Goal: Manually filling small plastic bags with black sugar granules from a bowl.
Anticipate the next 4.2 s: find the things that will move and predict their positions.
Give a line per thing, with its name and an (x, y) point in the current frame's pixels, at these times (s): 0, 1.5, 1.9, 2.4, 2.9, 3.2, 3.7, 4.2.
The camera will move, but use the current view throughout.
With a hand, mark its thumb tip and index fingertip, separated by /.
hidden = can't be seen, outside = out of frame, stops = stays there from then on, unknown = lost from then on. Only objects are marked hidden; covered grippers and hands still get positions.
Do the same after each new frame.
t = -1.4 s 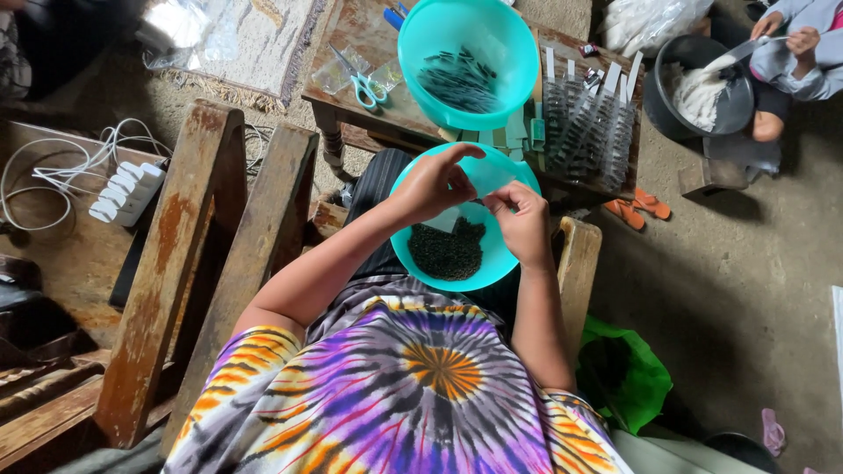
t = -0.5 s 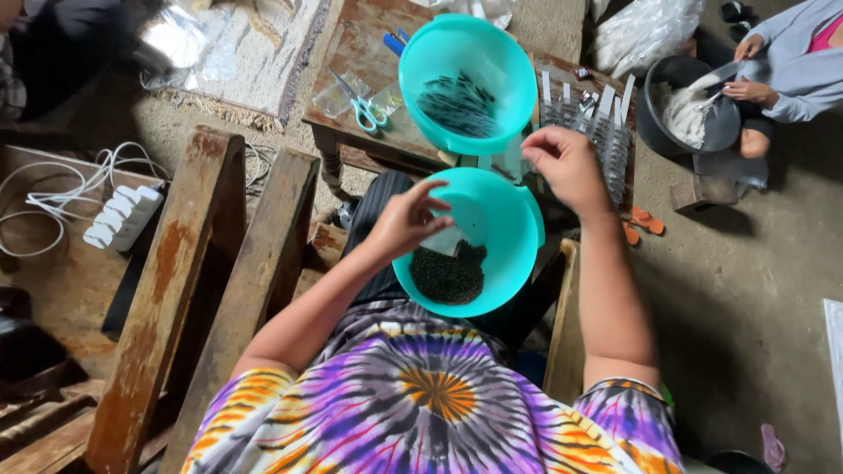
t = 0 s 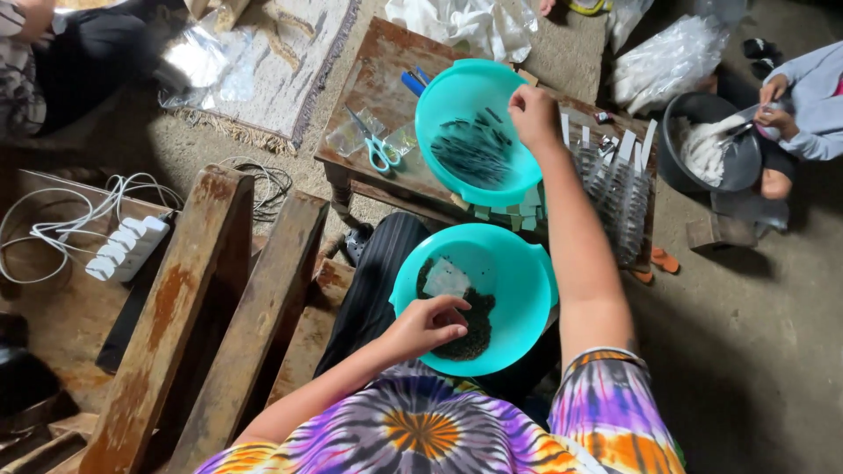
small clear plastic bag: hidden hidden hidden (462, 288) (505, 300) (510, 304) (499, 324) (488, 331)
left hand: (466, 331)/(471, 309) (439, 294)/(443, 291) (450, 302)/(453, 297) (457, 313)/(461, 278) (500, 275)/(501, 262) (510, 308)/(512, 301) (495, 321)/(493, 309) (483, 321)/(479, 317)
right hand: (516, 107)/(514, 110) (450, 287)/(452, 276) (460, 280)/(464, 272) (477, 282)/(476, 280) (525, 293)/(522, 296) (518, 299)/(521, 287) (508, 317)/(514, 320) (501, 326)/(503, 330)

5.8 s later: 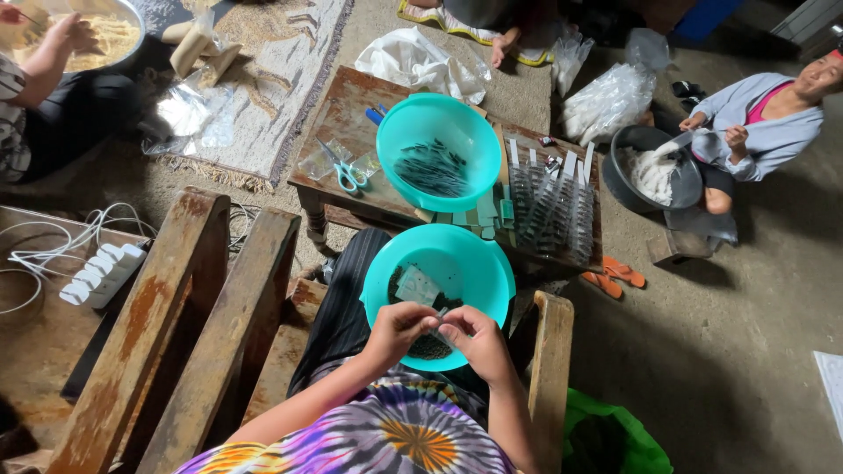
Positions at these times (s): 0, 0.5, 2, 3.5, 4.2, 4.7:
small clear plastic bag: (441, 317) (425, 301) stops
left hand: (439, 319)/(439, 315) (407, 292)/(411, 297) (414, 300)/(415, 306) stops
right hand: (439, 326)/(440, 321) (442, 315)/(445, 297) (467, 310)/(465, 306) (422, 348)/(428, 340) (437, 318)/(440, 317) (428, 342)/(430, 327)

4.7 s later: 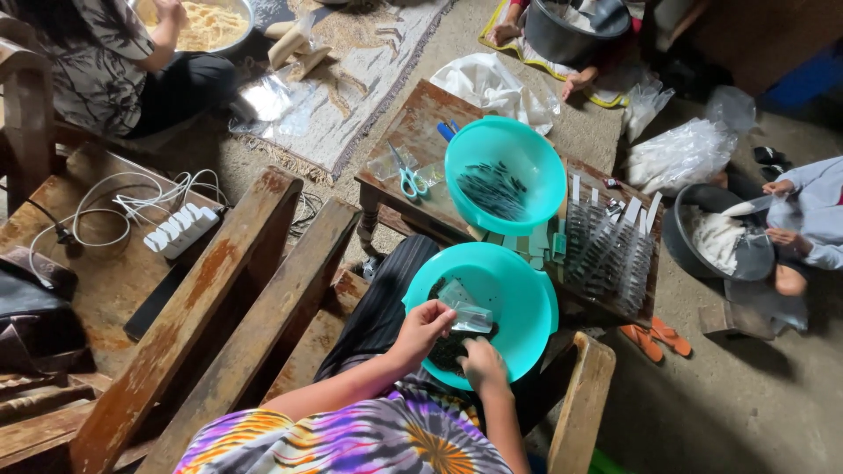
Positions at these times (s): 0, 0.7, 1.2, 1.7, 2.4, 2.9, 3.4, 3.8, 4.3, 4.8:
small clear plastic bag: (472, 319) (473, 318) (474, 298) (490, 309) (483, 314) stops
left hand: (457, 311)/(456, 319) (457, 310)/(455, 317) (458, 292)/(458, 300) (469, 302)/(469, 310) (468, 306)/(466, 313) stops
right hand: (458, 357)/(462, 343) (458, 356)/(462, 351) (488, 330)/(489, 323) (512, 312)/(515, 305) (460, 358)/(462, 354) (464, 353)/(466, 356) (505, 319)/(509, 313) (466, 349)/(476, 342) (498, 332)/(498, 328) (512, 313)/(509, 310)

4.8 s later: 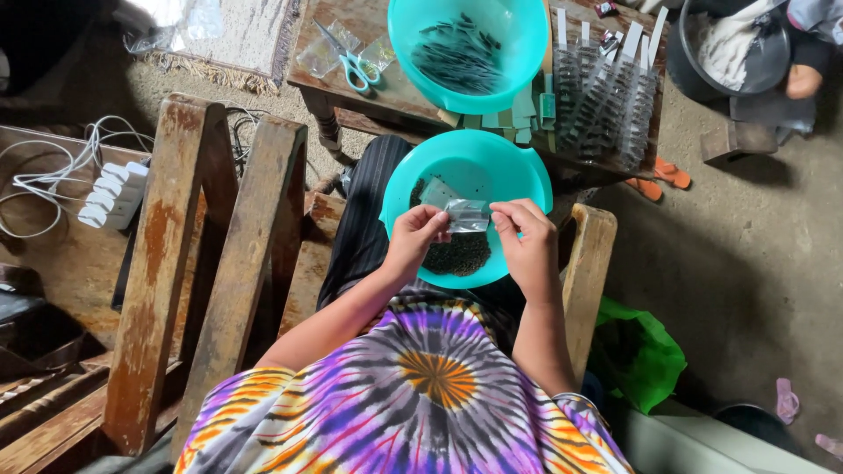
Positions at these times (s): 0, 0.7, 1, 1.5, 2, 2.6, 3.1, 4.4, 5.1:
small clear plastic bag: (468, 216) (469, 217) (472, 213) (482, 204) (484, 202) (482, 206) (486, 204) (484, 212) (475, 215)
left hand: (446, 214)/(448, 217) (474, 218)/(474, 211) (475, 222)/(475, 199) (472, 214)/(478, 175) (474, 214)/(480, 172) (476, 217)/(479, 191) (474, 214)/(475, 206) (469, 220)/(474, 217) (461, 220)/(467, 217)
right hand: (496, 211)/(492, 208) (473, 211)/(481, 208) (480, 210)/(485, 214) (482, 207)/(483, 214) (481, 208)/(482, 213) (481, 213)/(483, 217) (478, 217)/(480, 213) (476, 218)/(479, 217) (470, 221)/(473, 221)

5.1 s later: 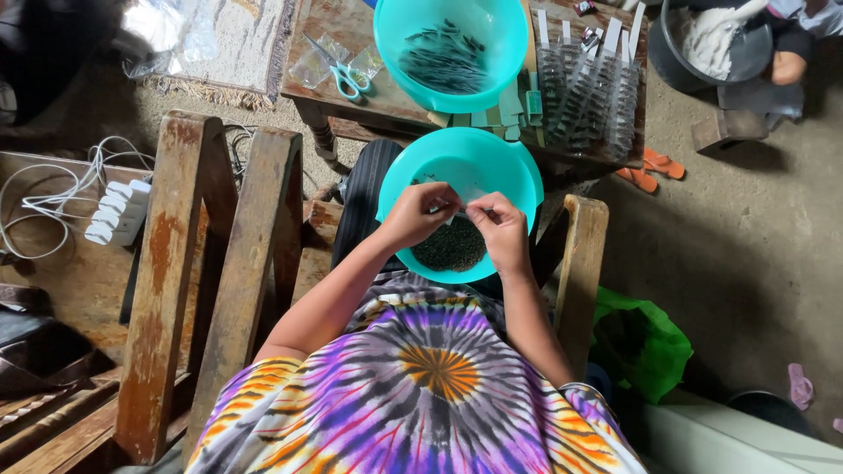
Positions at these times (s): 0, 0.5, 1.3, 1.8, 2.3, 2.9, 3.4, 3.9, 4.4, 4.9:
small clear plastic bag: (469, 203) (467, 202) (476, 200) (469, 199) (466, 202) (458, 216) (462, 206) (465, 205) (461, 219) (465, 209)
left hand: (456, 208)/(462, 205) (457, 218)/(458, 210) (465, 214)/(465, 204) (464, 216)/(466, 210) (455, 218)/(458, 211) (448, 228)/(451, 221) (451, 218)/(453, 208) (452, 222)/(456, 210) (451, 231)/(454, 224) (452, 216)/(457, 205)
right hand: (465, 208)/(468, 208) (463, 213)/(462, 211) (464, 214)/(469, 208) (461, 217)/(467, 214) (462, 218)/(463, 220) (492, 199)/(474, 198) (451, 221)/(453, 213) (457, 217)/(459, 212) (494, 193)/(483, 194) (462, 210)/(464, 210)

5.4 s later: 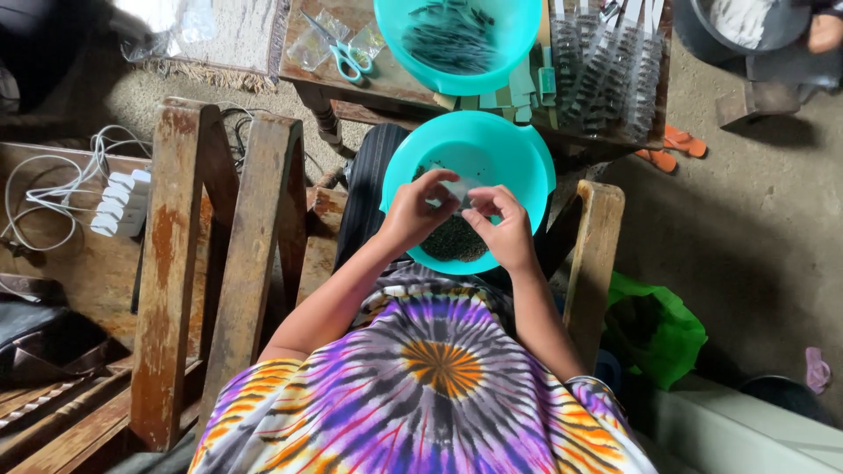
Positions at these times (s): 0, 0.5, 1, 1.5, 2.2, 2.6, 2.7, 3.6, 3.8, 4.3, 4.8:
small clear plastic bag: (460, 196) (469, 111) outside hidden hidden hidden hidden hidden hidden hidden hidden
small clear plastic bag: hidden hidden hidden hidden hidden hidden hidden (465, 201) (465, 204) (449, 182) (444, 181)
left hand: (453, 205)/(458, 179) (449, 217)/(433, 161) (442, 209)/(433, 171) (444, 209)/(439, 174) (409, 196)/(410, 176) (417, 197)/(417, 179) (417, 196)/(417, 179) (454, 196)/(450, 198) (448, 194)/(451, 213) (426, 171)/(435, 199) (413, 172)/(427, 191)
right hand: (461, 211)/(469, 196) (473, 99)/(480, 91) outside outside (466, 199)/(468, 176) (466, 196)/(472, 189) (469, 192)/(474, 189) (481, 198)/(480, 212) (477, 199)/(483, 226) (455, 231)/(460, 224) (445, 225)/(447, 225)

